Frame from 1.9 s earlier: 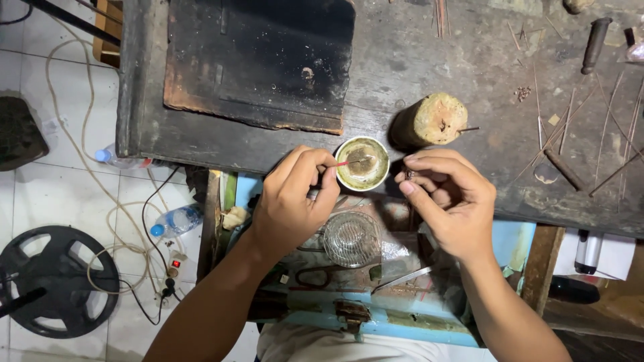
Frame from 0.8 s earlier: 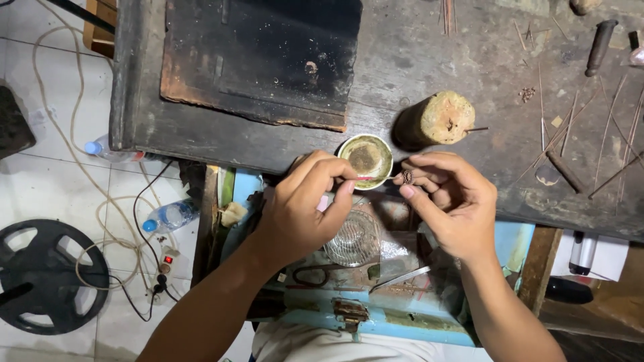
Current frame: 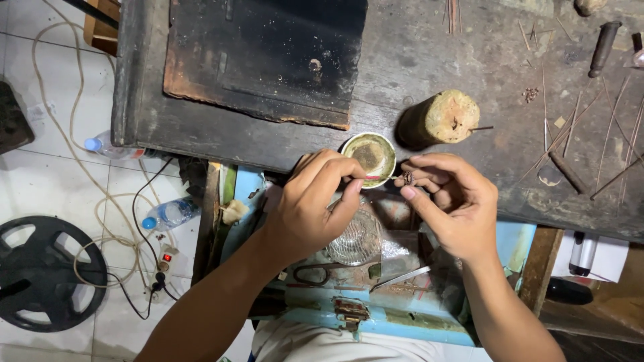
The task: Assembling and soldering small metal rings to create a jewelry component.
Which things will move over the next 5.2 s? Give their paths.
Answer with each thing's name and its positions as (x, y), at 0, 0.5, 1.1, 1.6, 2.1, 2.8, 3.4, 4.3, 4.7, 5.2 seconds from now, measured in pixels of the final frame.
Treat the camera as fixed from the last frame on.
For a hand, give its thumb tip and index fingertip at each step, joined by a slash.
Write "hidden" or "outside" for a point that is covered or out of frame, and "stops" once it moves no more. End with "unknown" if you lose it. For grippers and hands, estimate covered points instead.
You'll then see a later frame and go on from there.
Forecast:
thin red-handled applicator: (374, 178) (375, 177) (352, 162) (350, 162) (365, 174) (372, 179) (372, 180) (349, 162) stops
left hand: (359, 176)/(363, 179) (359, 176)/(365, 178) (335, 164)/(341, 166) (336, 164)/(340, 165) (346, 174)/(351, 180) (354, 177)/(359, 180) (353, 176)/(359, 180) (331, 164)/(337, 166) (337, 167)/(343, 166) (338, 166)/(344, 168)
right hand: (404, 189)/(416, 161) (408, 189)/(417, 161) (406, 189)/(412, 168) stops

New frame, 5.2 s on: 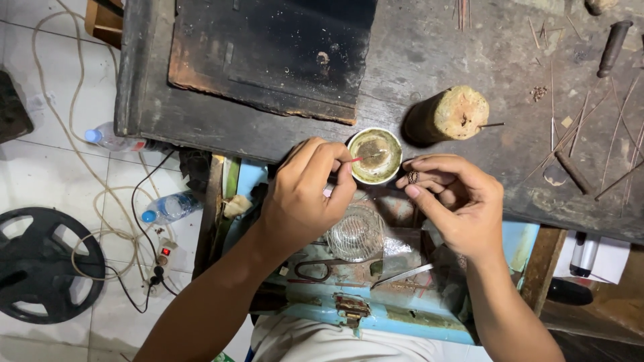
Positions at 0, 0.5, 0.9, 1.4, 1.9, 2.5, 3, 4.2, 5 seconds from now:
thin red-handled applicator: (359, 159) (375, 177) (379, 180) (379, 178) (376, 177) (375, 177) (377, 175) (359, 159) (377, 178)
left hand: (345, 160)/(351, 162) (356, 175)/(362, 182) (363, 177)/(369, 183) (361, 176)/(366, 182) (359, 174)/(368, 178) (359, 171)/(366, 178) (360, 171)/(367, 176) (346, 162)/(352, 164) (361, 177)/(367, 181)

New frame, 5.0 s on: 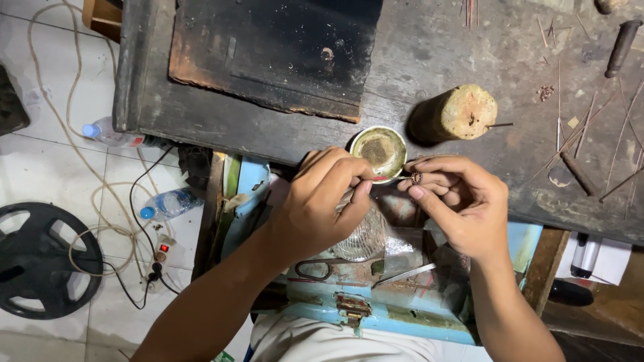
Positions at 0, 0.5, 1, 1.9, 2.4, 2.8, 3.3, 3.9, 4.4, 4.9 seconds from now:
thin red-handled applicator: (382, 178) (383, 178) (384, 176) (368, 163) (362, 159) (374, 175) (382, 178) stops
left hand: (366, 177)/(373, 181) (370, 177)/(374, 180) (367, 172)/(374, 176) (354, 162)/(361, 166) (350, 159)/(355, 163) (360, 172)/(366, 179) (368, 175)/(374, 179) stops

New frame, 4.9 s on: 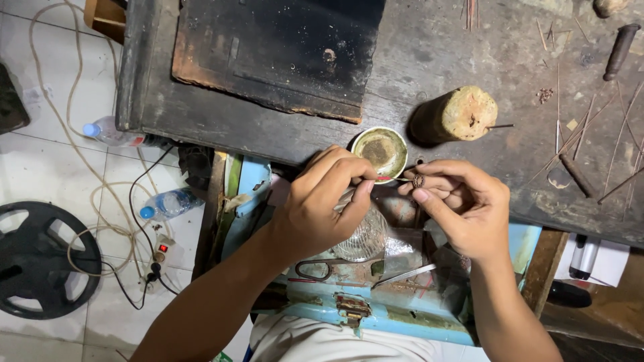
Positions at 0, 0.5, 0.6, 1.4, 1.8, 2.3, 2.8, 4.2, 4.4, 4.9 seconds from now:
thin red-handled applicator: (387, 178) (387, 175) (387, 175) (386, 173) (361, 156) stops
small copper ring assembly: (418, 181) (419, 181) (419, 180) (419, 181) (418, 180) (402, 169) hidden hidden hidden (335, 52)
left hand: (371, 174)/(377, 178) (370, 170)/(376, 176) (370, 171)/(376, 177) (368, 170)/(374, 177) (348, 159)/(352, 160) (324, 178)/(324, 170) (289, 170)/(280, 154) (307, 171)/(302, 155) stops
right hand: (413, 194)/(420, 170) (416, 193)/(422, 171) (415, 193)/(422, 169) (420, 192)/(424, 167) (417, 191)/(424, 168) (399, 182)/(404, 158) (344, 61)/(345, 50) (356, 64)/(332, 41) (356, 64)/(330, 48) (366, 49)/(319, 12)

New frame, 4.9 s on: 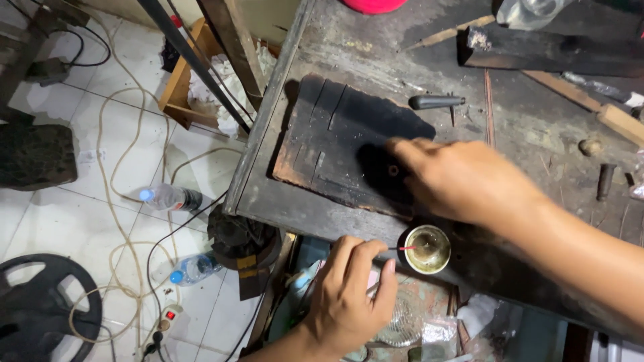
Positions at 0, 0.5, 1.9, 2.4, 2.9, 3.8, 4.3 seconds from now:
light blue wooden drawer: (413, 320) (413, 320) hidden (381, 286) (440, 327) (419, 293) (419, 293)
left hand: (389, 262)/(384, 251) outside/(375, 348) outside unknown
right hand: (423, 171)/(388, 142) (609, 344)/(623, 335) unknown

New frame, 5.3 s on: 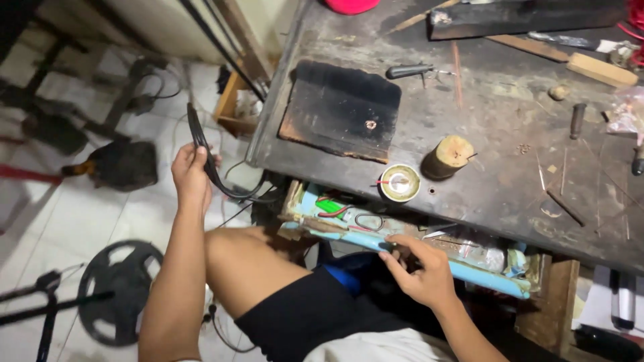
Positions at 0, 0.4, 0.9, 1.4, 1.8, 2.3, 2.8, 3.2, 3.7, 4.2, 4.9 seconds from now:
gas soldering torch with hose: (198, 141) (120, 180) (272, 196) (387, 204) (439, 206) (403, 224) (401, 228) (394, 224) (365, 208) (346, 189) (347, 183)
green lighter: (330, 206) (330, 206) (330, 206) (330, 206) (333, 208) (339, 211) (389, 196) (366, 212) (322, 218) stops
left hand: (203, 149)/(202, 146) (170, 193)/(195, 183) (298, 285)/(297, 309) (346, 270)/(350, 269) (340, 231)/(347, 211) (342, 216)/(335, 216) (385, 173)/(395, 199) (357, 192)/(373, 220) (358, 254)/(355, 238) (328, 231)/(332, 211) (330, 229)/(334, 201)
right hand: (384, 254)/(387, 242) (376, 270)/(377, 256) (289, 263)/(290, 248) (368, 261)/(365, 252) (416, 268)/(404, 255) (387, 284)/(417, 239) (381, 289)/(408, 243) (375, 285)/(405, 240) (352, 267)/(371, 219) (415, 271)/(443, 222) (462, 239)/(463, 230)

